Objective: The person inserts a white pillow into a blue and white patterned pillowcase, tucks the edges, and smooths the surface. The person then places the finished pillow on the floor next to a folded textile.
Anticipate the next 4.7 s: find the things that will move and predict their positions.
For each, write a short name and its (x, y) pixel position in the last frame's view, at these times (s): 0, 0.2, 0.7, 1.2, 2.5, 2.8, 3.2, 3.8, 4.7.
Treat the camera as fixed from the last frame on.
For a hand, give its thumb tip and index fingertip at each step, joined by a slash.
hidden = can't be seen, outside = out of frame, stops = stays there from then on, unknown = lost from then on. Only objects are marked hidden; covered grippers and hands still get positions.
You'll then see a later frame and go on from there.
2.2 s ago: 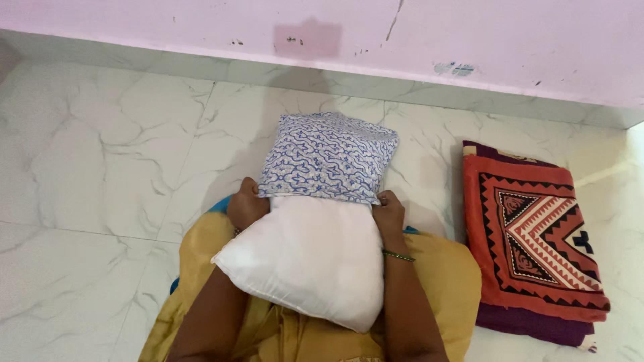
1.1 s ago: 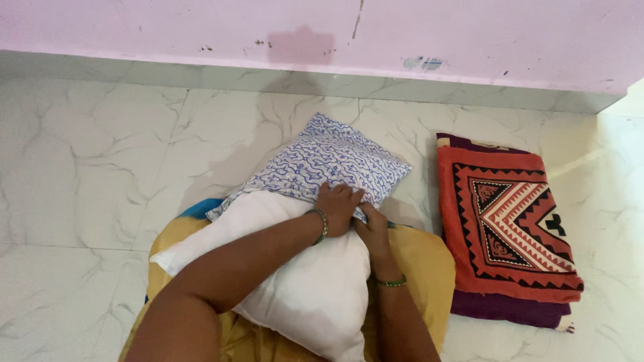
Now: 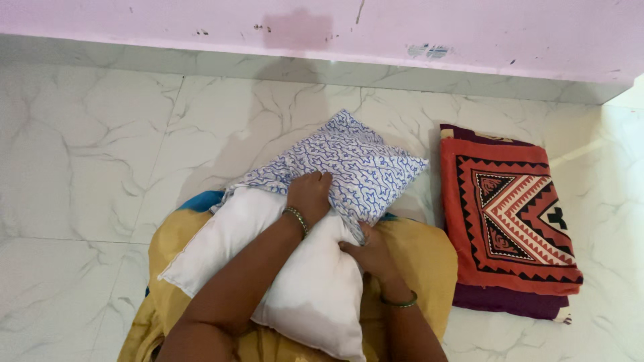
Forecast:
white pillow: (300, 269) (305, 266) (318, 247) (324, 249) (309, 258) (307, 259) (303, 262) (306, 256) (314, 261)
left hand: (324, 192)/(327, 181) (324, 193)/(328, 184) (278, 181)/(285, 171) (264, 188)/(265, 180) (271, 194)/(275, 188) (279, 206)/(288, 199) (277, 207)/(280, 206) (281, 208)/(276, 205) (269, 225)/(265, 215)
right hand: (339, 244)/(345, 224) (354, 226)/(356, 218) (391, 212)/(393, 216) (390, 215)/(390, 207) (286, 209)/(302, 216) (285, 205)/(299, 209) (281, 203)/(290, 196) (333, 203)/(332, 184) (391, 215)/(394, 202)

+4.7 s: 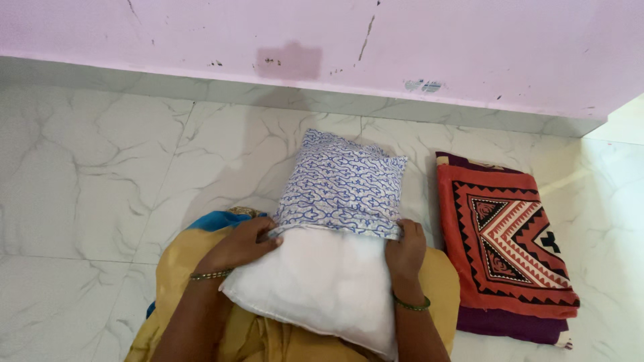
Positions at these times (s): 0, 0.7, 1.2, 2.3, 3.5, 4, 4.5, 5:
white pillow: (324, 278) (330, 293) (335, 291) stops
left hand: (281, 242)/(276, 232) (380, 254)/(381, 221) (363, 235)/(367, 225) (358, 238)/(359, 225) stops
right hand: (395, 233)/(398, 220) (389, 237)/(394, 230) (379, 254)/(386, 250) (388, 265)/(389, 243) (385, 242)/(392, 241) stops

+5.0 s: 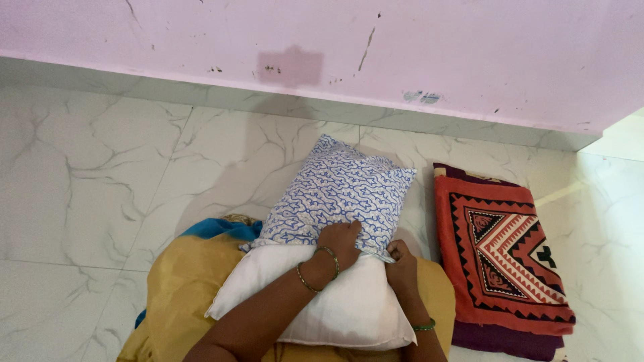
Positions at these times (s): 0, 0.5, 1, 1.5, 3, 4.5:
white pillow: (332, 300) (332, 299) (332, 296) (333, 296) (329, 278) (307, 277)
blue and white patterned pillowcase: (340, 197) (339, 197) (339, 195) (340, 195) (344, 194) (333, 183)
left hand: (355, 248)/(355, 232) (355, 247)/(354, 231) (353, 246)/(353, 229) (352, 244)/(351, 228) (276, 224)/(283, 218) (274, 233)/(272, 231)
right hand: (382, 253)/(388, 252) (382, 253)/(387, 251) (383, 253)/(388, 252) (385, 252)/(389, 251) (395, 258)/(404, 251) (295, 217)/(302, 221)

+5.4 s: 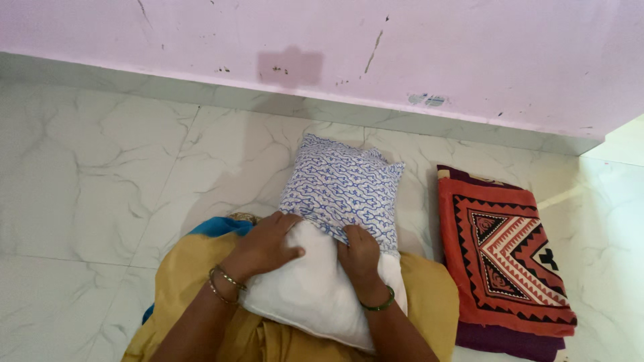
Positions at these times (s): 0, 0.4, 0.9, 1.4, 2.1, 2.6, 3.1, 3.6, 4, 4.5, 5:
white pillow: (320, 282) (318, 291) (319, 289) (320, 292) (323, 282) (319, 270) stops
blue and white patterned pillowcase: (342, 191) (335, 192) (331, 194) (340, 199) (332, 187) (307, 176) stops
left hand: (302, 253)/(300, 220) (326, 246)/(332, 230) (310, 242)/(310, 228) (306, 244)/(308, 231) (307, 237)/(308, 223) (308, 233)/(302, 217) (303, 227)/(300, 215) stops
right hand: (343, 238)/(345, 232) (346, 250)/(345, 240) (388, 248)/(386, 232) (373, 275)/(377, 262) (371, 243)/(371, 235) (368, 217)/(367, 214) (366, 230)/(364, 222) (350, 235)/(360, 226) (350, 236)/(361, 229) stops

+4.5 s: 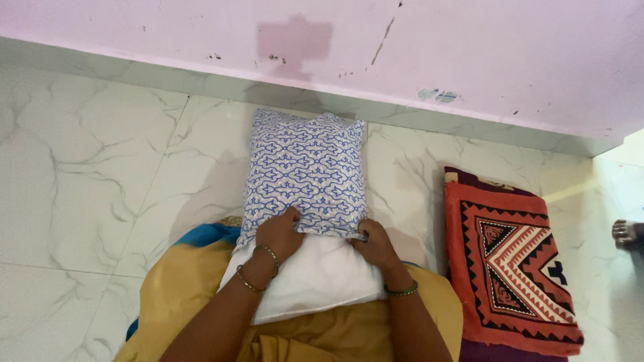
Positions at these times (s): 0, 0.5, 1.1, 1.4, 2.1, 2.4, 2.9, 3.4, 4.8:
white pillow: (314, 274) (313, 274) (313, 276) (314, 274) (315, 273) (316, 273) (312, 266) (304, 268) (315, 250)
left hand: (300, 232)/(297, 218) (301, 231)/(297, 217) (301, 233)/(298, 218) (302, 233)/(299, 217) (303, 232)/(299, 216) (306, 229)/(300, 217) (277, 215)/(274, 200) (250, 229)/(248, 219) (253, 230)/(252, 219)
right hand: (349, 241)/(362, 237) (349, 240)/(359, 237) (349, 240)/(359, 237) (350, 240)/(357, 236) (352, 239)/(363, 236) (352, 239)/(361, 236) (367, 231)/(370, 231) (362, 237)/(370, 233) (376, 231)/(388, 224)

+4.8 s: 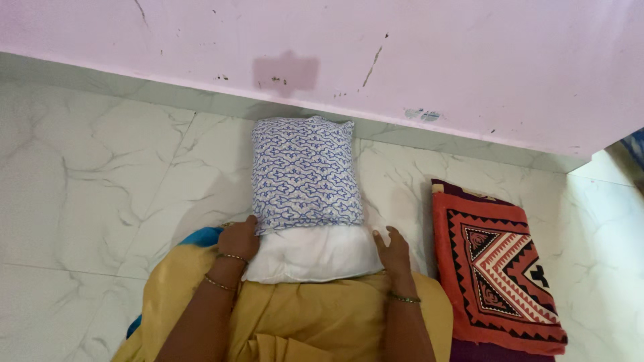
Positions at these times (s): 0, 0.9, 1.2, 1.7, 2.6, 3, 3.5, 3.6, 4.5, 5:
white pillow: (312, 251) (322, 253) (315, 261) (276, 248) (311, 254) (319, 254) (352, 244) (353, 244) (335, 245) (340, 238)
blue and white patterned pillowcase: (304, 173) (308, 176) (302, 177) (307, 179) (311, 178) (316, 176) (328, 172) (329, 172) (323, 171) (325, 168)
left hand: (254, 233)/(253, 222) (324, 209)/(328, 202) (343, 211)/(345, 206) (337, 237)/(341, 230) (248, 217)/(252, 206) (269, 218)/(272, 209) (296, 234)/(294, 224) (294, 232)/(295, 220) (292, 241)/(292, 240) (299, 247)/(300, 251)
right hand: (370, 234)/(381, 228) (357, 242)/(358, 227) (347, 240)/(347, 221) (340, 243)/(339, 229) (273, 283)/(273, 248) (289, 252)/(287, 241) (344, 233)/(342, 222) (341, 231)/(339, 223) (376, 224)/(382, 220) (388, 225)/(389, 218)

